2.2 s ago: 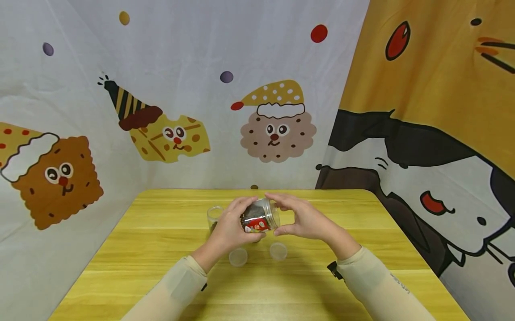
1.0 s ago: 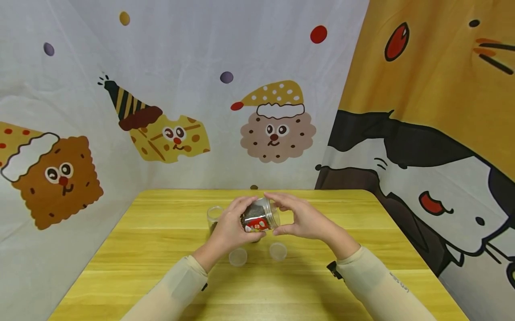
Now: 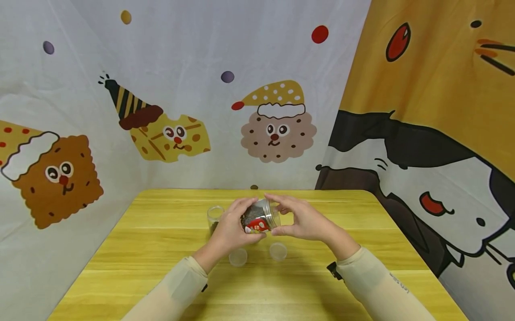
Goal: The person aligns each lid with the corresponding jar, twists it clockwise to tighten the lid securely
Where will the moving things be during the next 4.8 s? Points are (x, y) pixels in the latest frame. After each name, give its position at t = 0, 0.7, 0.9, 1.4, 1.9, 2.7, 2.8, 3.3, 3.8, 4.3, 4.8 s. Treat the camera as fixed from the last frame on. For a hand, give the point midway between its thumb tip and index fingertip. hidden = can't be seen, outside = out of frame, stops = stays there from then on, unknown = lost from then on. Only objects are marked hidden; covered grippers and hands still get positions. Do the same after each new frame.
clear plastic jar with red label: (257, 217) (257, 218) (257, 218) (257, 218) (257, 218) (259, 220) (259, 220) (261, 222) (262, 224) (262, 226) (262, 228)
large transparent lid: (273, 214) (272, 215) (272, 215) (272, 216) (272, 214) (271, 216) (271, 216) (270, 217) (268, 218) (266, 222) (265, 224)
left hand: (263, 218) (263, 219) (262, 219) (262, 219) (263, 219) (263, 221) (263, 221) (264, 222) (265, 224) (268, 225) (268, 228)
right hand: (269, 215) (268, 216) (268, 216) (268, 216) (267, 215) (266, 218) (266, 218) (263, 216) (262, 218) (260, 222) (263, 225)

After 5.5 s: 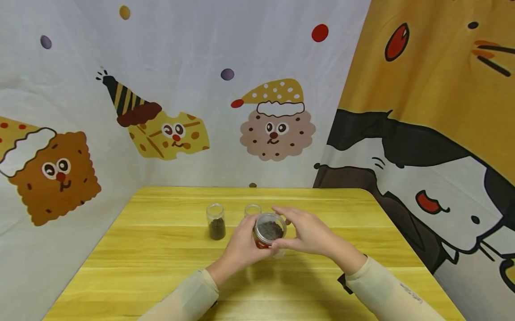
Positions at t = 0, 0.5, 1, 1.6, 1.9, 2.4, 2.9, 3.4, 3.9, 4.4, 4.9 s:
clear plastic jar with red label: (269, 233) (272, 235) (280, 234) (289, 230) (292, 227) (298, 221) (304, 223) (304, 221) (305, 222) stops
large transparent lid: (270, 227) (273, 229) (281, 228) (291, 223) (293, 221) (300, 214) (305, 215) stops
left hand: (273, 232) (277, 234) (286, 233) (295, 229) (298, 226) (303, 220) (307, 220) stops
right hand: (273, 227) (285, 223) (296, 219) (306, 217) (309, 218) (317, 215) (320, 216) (324, 215) (321, 217) stops

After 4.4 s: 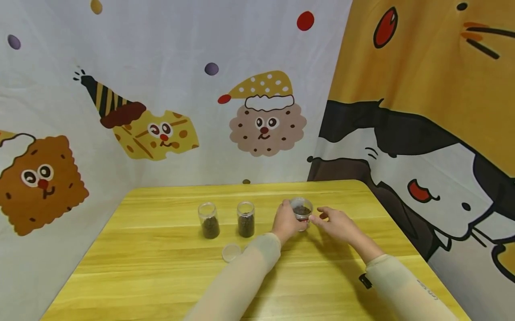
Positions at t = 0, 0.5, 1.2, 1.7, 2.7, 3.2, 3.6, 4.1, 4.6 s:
clear plastic jar with red label: (301, 215) (302, 216) (291, 222) stops
left hand: (302, 214) (302, 212) (285, 213) (241, 209) (246, 215) (248, 219) stops
right hand: (315, 214) (316, 214) (319, 212) (294, 214) (268, 242) (267, 247) (266, 249) (267, 250) (267, 241)

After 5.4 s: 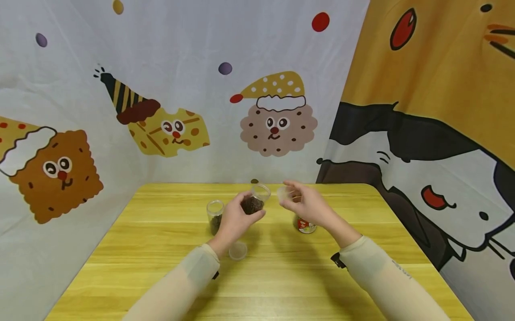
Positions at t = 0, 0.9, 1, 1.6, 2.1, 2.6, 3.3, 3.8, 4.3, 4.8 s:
small clear jar with dark contents: (256, 201) (256, 208) (256, 208) (254, 210) stops
small translucent round lid: (285, 194) (269, 195) (269, 196) (267, 202) stops
left hand: (261, 202) (261, 210) (261, 210) (258, 211) (259, 212) (258, 213) stops
right hand: (282, 193) (267, 193) (267, 194) (263, 202) (262, 207) stops

